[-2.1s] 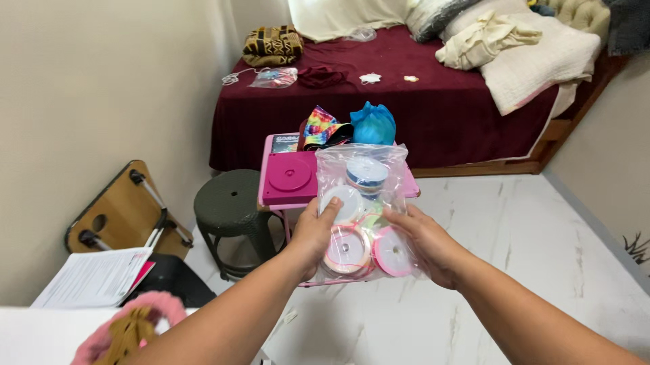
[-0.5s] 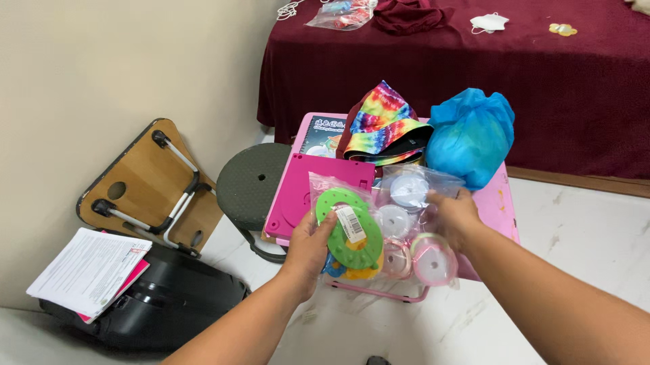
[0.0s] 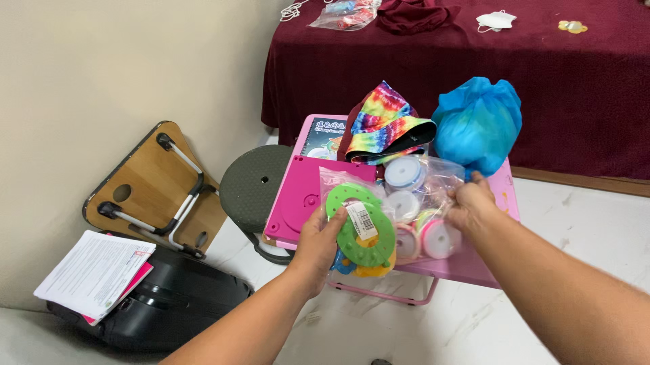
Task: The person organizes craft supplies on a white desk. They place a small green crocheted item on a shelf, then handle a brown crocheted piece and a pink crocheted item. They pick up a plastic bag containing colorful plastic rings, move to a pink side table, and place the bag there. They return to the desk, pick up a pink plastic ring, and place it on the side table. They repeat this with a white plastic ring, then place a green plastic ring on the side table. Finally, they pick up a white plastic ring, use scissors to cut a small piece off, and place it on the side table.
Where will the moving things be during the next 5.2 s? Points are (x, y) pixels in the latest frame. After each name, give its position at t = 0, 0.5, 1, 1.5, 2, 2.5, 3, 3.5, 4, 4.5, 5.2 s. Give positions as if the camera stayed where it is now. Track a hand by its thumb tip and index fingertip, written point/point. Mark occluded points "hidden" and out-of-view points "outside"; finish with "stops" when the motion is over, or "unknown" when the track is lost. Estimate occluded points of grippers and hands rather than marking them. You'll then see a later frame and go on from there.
clear bag of ribbon spools: (420, 210) (432, 221) (411, 246) (406, 250) (402, 239) (387, 224) (387, 224) (387, 224) hidden hidden hidden
clear bag of green, yellow and blue plastic rings: (359, 225) (378, 223) (419, 205) (419, 204) (419, 204) (419, 204) (419, 204) (419, 204) hidden hidden hidden
left hand: (344, 210)/(349, 205) (362, 208)/(365, 203) (397, 206)/(375, 167) (399, 270)/(359, 247) (395, 259)/(359, 238) (322, 247)/(274, 200) (243, 264)/(171, 222) (132, 346)/(11, 322) outside outside outside
right hand: (453, 190)/(471, 170) (452, 189)/(477, 175) (428, 216)/(459, 183) (435, 241)/(454, 223) (422, 236)/(451, 202) (336, 214)/(343, 166) (258, 245)/(254, 189) (141, 326)/(119, 258) outside outside outside

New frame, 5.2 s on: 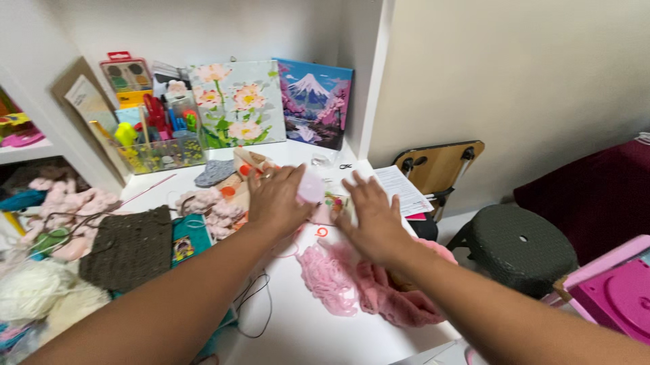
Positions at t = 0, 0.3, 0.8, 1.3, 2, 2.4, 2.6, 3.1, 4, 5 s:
pink ribbon spool: (308, 188) (352, 172) (428, 169) (451, 186) (421, 191) (431, 181) (421, 181) (403, 176) (381, 210) (403, 236)
left hand: (315, 206)/(304, 164) (348, 197)/(347, 144) (390, 183)/(394, 178) (352, 167)/(348, 176) (397, 194)/(409, 156) (407, 190)/(438, 215) (395, 193)/(406, 215) (391, 194)/(388, 207) (356, 176)/(350, 191) (398, 220)/(382, 220)
right hand: (336, 217)/(346, 180) (358, 175)/(365, 152) (440, 182)/(436, 177) (470, 190)/(459, 181) (439, 186)/(421, 176) (451, 177)/(431, 156) (442, 176)/(430, 159) (403, 174)/(410, 149) (399, 209)/(373, 188) (405, 219)/(386, 220)

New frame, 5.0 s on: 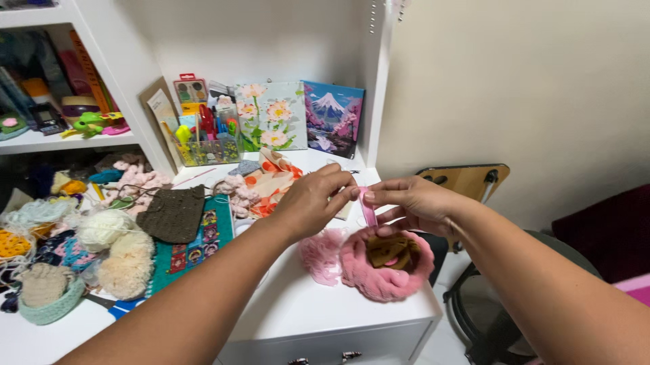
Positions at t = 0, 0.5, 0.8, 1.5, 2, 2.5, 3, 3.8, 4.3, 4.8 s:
pink ribbon spool: (368, 208) (360, 210) (354, 159) (311, 192) (307, 155) (324, 162) (310, 179) (325, 174) (420, 185) (445, 223)
left hand: (358, 189)/(349, 191) (351, 176)/(347, 183) (340, 187)/(341, 198) (298, 160)/(295, 166) (301, 168)/(304, 179) (302, 172)/(303, 178) (304, 148)/(303, 154) (337, 155)/(338, 167) (387, 204)/(386, 206) (440, 188)/(432, 192)
right hand: (368, 193)/(361, 199) (371, 200)/(357, 197) (365, 151)/(355, 156) (310, 184)/(312, 184) (314, 147)/(312, 147) (323, 155)/(332, 154) (305, 181)/(320, 167) (327, 177)/(339, 155) (409, 187)/(440, 175) (440, 228)/(451, 211)

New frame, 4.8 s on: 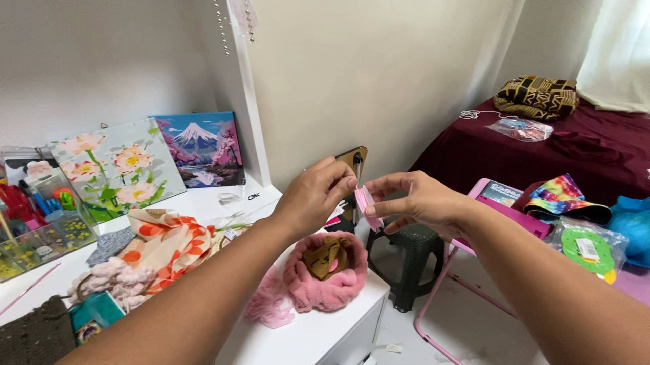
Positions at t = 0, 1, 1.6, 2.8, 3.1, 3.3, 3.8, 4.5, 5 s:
pink ribbon spool: (368, 207) (375, 178) (290, 204) (191, 207) (157, 243) (141, 250) (101, 218) (204, 252) (214, 259)
left hand: (355, 179)/(348, 185) (362, 181)/(354, 187) (279, 173)/(273, 182) (165, 225)/(174, 234) (128, 222)/(135, 227) (123, 222)/(137, 231) (137, 238)/(151, 242) (79, 244)/(97, 252) (25, 213)/(46, 220)
right hand: (369, 212)/(365, 195) (368, 179)/(378, 166) (297, 211)/(284, 182) (178, 216)/(195, 192) (160, 264)/(149, 222) (142, 276)/(129, 227) (104, 226)/(104, 195) (211, 280)/(187, 242) (204, 274)/(208, 250)

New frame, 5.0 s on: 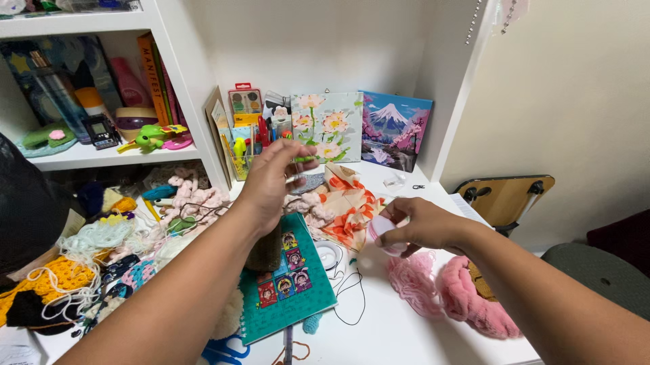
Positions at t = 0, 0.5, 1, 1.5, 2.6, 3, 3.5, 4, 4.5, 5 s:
pink ribbon spool: (387, 234) (429, 233) (434, 231) (443, 227) (366, 214) (363, 212) (368, 208) (397, 201) (475, 221) (579, 276)
left hand: (293, 145)/(302, 155) (218, 141)/(233, 151) (69, 106)/(85, 108) outside (340, 269)/(321, 213) (308, 291)/(298, 238) (308, 271)/(304, 269) (337, 152)/(333, 162) (373, 120)/(381, 127) (492, 182)/(478, 177)
right hand: (379, 244)/(380, 224) (422, 247)/(429, 219) (428, 247)/(436, 217) (432, 238)/(447, 212) (362, 231)/(363, 195) (358, 230)/(358, 194) (360, 225)/(366, 191) (388, 215)/(397, 182) (465, 235)/(484, 203) (564, 292)/(587, 252)

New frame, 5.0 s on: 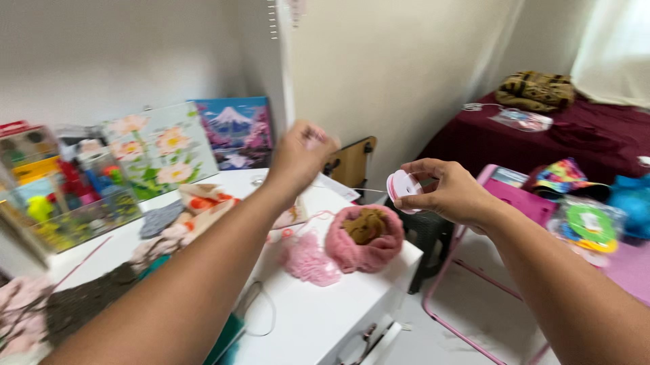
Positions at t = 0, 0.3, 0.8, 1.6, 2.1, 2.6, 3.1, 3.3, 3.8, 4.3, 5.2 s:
pink ribbon spool: (404, 191) (461, 191) (529, 206) (618, 233) outside outside outside outside outside (612, 203) (643, 211)
left hand: (332, 146)/(321, 146) (401, 221)/(397, 218) (509, 263)/(505, 259) (525, 236)/(522, 239) (625, 289)/(617, 292) (649, 223)/(644, 228) outside outside (644, 177)/(642, 185) (612, 142)/(614, 151) (554, 226)/(548, 228)
right hand: (400, 204)/(403, 173) (456, 198)/(461, 177) (521, 206)/(531, 196) outside/(605, 210) outside outside outside outside outside (625, 209)/(610, 195) (640, 205)/outside

